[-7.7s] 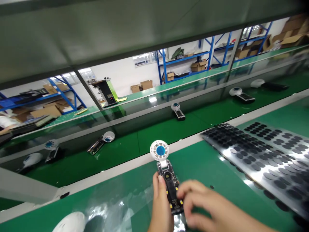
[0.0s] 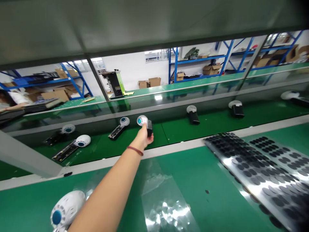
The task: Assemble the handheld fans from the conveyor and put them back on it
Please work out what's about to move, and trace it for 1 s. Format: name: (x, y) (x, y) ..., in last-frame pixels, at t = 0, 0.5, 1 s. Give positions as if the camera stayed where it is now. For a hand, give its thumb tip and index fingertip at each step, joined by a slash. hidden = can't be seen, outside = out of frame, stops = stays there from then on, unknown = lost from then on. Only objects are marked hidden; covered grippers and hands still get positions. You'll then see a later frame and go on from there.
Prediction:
white-headed handheld fan: (146, 125) (171, 167) (177, 167)
left hand: (151, 127)/(153, 129) (176, 171)/(171, 170) (170, 170)/(168, 165)

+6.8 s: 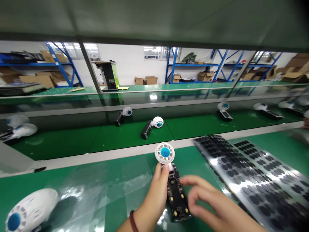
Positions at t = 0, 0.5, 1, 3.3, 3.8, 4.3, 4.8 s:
white-headed handheld fan: (172, 180) (171, 172) (171, 170) (188, 115) stops
white-headed handheld fan: (152, 126) (152, 126) (152, 126) (195, 120) (199, 163) (205, 166) (207, 167)
left hand: (167, 164)/(171, 162) (165, 164)/(165, 155) (165, 163)/(165, 155) (195, 120)/(194, 121) (177, 164)/(184, 170) (181, 166)/(181, 164) (180, 170)/(174, 164)
right hand: (188, 195)/(189, 203) (176, 175)/(179, 181) (176, 176)/(177, 181) unknown

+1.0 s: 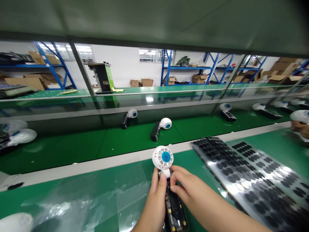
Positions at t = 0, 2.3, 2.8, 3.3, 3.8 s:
white-headed handheld fan: (169, 186) (186, 118) stops
white-headed handheld fan: (161, 128) (190, 123) (182, 171) (189, 176) (192, 179)
left hand: (163, 170)/(162, 161) (192, 123)/(191, 124) (176, 172)/(183, 177) (180, 174)/(179, 170) (179, 177)/(172, 170)

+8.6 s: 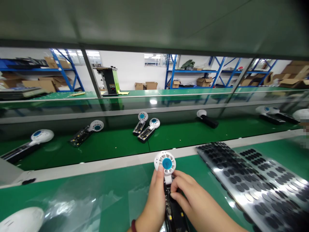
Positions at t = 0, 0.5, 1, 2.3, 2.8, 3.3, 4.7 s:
white-headed handheld fan: (170, 190) (169, 182) hidden (148, 128) stops
white-headed handheld fan: (149, 130) (149, 130) (160, 128) (169, 181) (170, 184) (170, 183) (167, 174)
right hand: (176, 194)/(174, 198) (173, 192)/(169, 172) (157, 143)/(158, 132) unknown

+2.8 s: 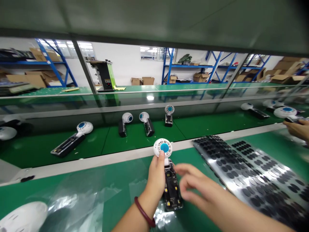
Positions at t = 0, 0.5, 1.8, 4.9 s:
white-headed handheld fan: (168, 174) (169, 174) (165, 166) (146, 128)
white-headed handheld fan: (169, 115) (169, 115) (169, 115) (173, 182)
left hand: (161, 149)/(171, 158) (162, 151)/(167, 150) (163, 153)/(163, 151) unknown
right hand: (185, 192)/(186, 203) (175, 171)/(172, 176) (171, 174)/(167, 151) (179, 184)/(180, 191)

